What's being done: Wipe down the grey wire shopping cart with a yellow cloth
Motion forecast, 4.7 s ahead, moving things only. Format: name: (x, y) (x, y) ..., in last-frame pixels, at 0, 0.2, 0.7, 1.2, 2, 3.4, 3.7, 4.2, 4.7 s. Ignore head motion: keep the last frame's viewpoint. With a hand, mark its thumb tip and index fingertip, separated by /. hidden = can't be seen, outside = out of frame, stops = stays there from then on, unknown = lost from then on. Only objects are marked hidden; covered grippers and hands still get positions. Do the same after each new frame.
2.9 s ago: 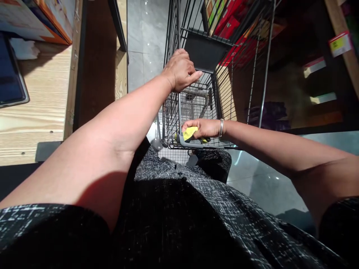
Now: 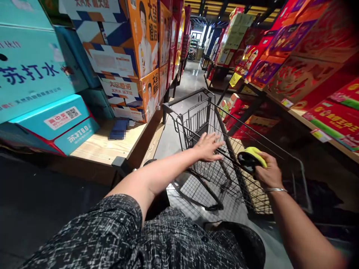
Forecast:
grey wire shopping cart: (227, 153) (227, 152) (231, 153) (233, 153) (236, 153) (231, 152) (231, 153) (235, 155) (235, 153)
yellow cloth: (241, 155) (244, 150) (242, 146) (214, 126) (221, 127) (180, 141) (181, 141) (172, 140) (193, 162)
left hand: (221, 158)/(224, 142) (198, 145)/(199, 132) (199, 156)/(192, 153) unknown

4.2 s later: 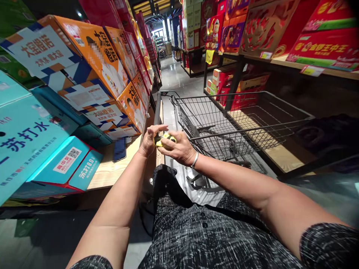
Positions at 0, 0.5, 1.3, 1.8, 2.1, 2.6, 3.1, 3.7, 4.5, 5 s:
yellow cloth: (165, 140) (195, 151) (184, 144) (176, 134) (199, 145) (209, 128) (223, 126) (209, 154) (207, 153) (208, 144)
left hand: (150, 128)/(169, 128) (137, 118)/(162, 116) (141, 107)/(164, 119) (164, 118)/(166, 122) (163, 120)/(164, 121) (185, 142)/(186, 135) (187, 140)/(186, 134) (186, 136)/(191, 127) (189, 134)/(189, 124) (204, 146)/(202, 126)
right hand: (167, 148)/(159, 148) (192, 156)/(187, 159) (184, 153)/(181, 154) (178, 144)/(171, 144) (199, 150)/(194, 150) (216, 135)/(207, 127) (224, 133)/(222, 124) (207, 159)/(203, 159) (210, 158)/(203, 156) (210, 152)/(204, 147)

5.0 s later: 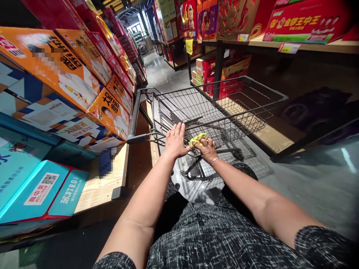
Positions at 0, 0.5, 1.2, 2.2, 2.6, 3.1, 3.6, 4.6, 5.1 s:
grey wire shopping cart: (205, 117) (202, 116) (198, 116) (195, 117) (196, 116) (194, 115) (191, 117) (190, 116) (188, 112)
yellow cloth: (196, 140) (198, 123) (192, 129) (202, 125) (205, 152) (215, 119) (183, 121) (210, 119) (216, 140)
left hand: (190, 146)/(185, 124) (184, 144)/(180, 126) (172, 141)/(176, 128) (166, 138)/(172, 127) (166, 137)/(172, 126) (168, 134)/(171, 127) (170, 136)/(172, 128) (195, 131)/(198, 120) (192, 128)/(196, 120)
right hand: (200, 149)/(193, 145) (205, 129)/(197, 123) (193, 138)/(186, 136) (203, 131)/(199, 127) (209, 153)/(205, 152) (217, 125)/(212, 118) (190, 129)/(182, 120) (212, 129)/(205, 124) (223, 145)/(217, 139)

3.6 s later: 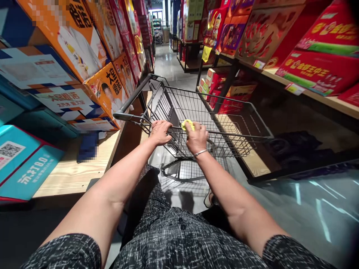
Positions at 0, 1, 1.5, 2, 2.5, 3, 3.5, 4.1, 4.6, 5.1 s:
grey wire shopping cart: (196, 123) (194, 122) (194, 117) (194, 116) (193, 114) (193, 113) (195, 115) stops
yellow cloth: (187, 125) (212, 131) (210, 151) (223, 141) (237, 136) (217, 124) (229, 137) (241, 151) (252, 133) (250, 137)
left hand: (169, 136)/(173, 129) (196, 138)/(202, 128) (193, 134)/(199, 127) (192, 130)/(198, 125) (192, 127)/(198, 122) (193, 129)/(198, 124) (193, 128)/(196, 124) (193, 127)/(196, 122) (193, 129)/(196, 124) (191, 132)/(196, 118)
right hand: (191, 135)/(186, 123) (211, 140)/(206, 134) (215, 158)/(211, 151) (224, 150)/(220, 142) (238, 144)/(237, 135) (222, 135)/(219, 123) unknown

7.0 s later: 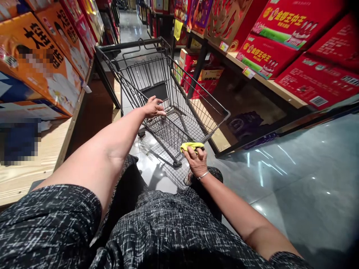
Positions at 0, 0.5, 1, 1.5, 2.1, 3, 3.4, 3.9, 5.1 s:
grey wire shopping cart: (171, 105) (166, 102) (160, 103) (160, 102) (163, 97) (152, 95) (146, 92) (140, 93) (139, 90)
yellow cloth: (191, 147) (168, 146) (181, 149) (196, 139) (192, 127) (165, 127) (154, 140) (156, 147) (145, 120)
left hand: (165, 114)/(162, 115) (156, 116)/(153, 116) (153, 118)/(152, 114) (167, 131)/(165, 117) (165, 119)/(155, 101) (158, 119)/(158, 111) (150, 116)/(155, 116) (151, 118)/(149, 127) (144, 130)/(146, 124)
right hand: (188, 159)/(181, 152) (166, 157)/(162, 154) (189, 157)/(178, 147) (203, 147)/(193, 138) (192, 131)/(190, 125) (165, 137)/(160, 128) (158, 144)/(151, 143) (156, 150)/(153, 151) (154, 125)/(145, 116)

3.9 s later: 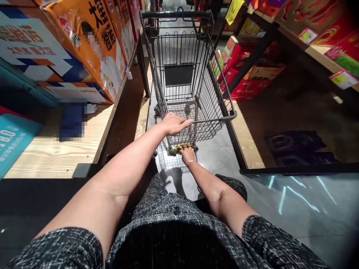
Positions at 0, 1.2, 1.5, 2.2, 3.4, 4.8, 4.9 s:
grey wire shopping cart: (186, 88) (184, 85) (182, 84) (184, 83) (190, 86) (187, 97) (186, 99)
yellow cloth: (182, 148) (183, 120) (214, 116) (190, 117) (221, 126) (204, 130) (210, 130)
left hand: (193, 120)/(184, 128) (178, 131)/(181, 124) (178, 131)/(182, 122) (178, 133)/(178, 103) (192, 134)/(193, 122) (185, 146)/(188, 134) (184, 145)/(188, 134)
right hand: (182, 151)/(178, 151) (191, 127)/(184, 115) (223, 117)/(216, 114) (199, 121)/(191, 117) (219, 132)/(221, 123) (216, 135)/(206, 130) (222, 134)/(213, 129)

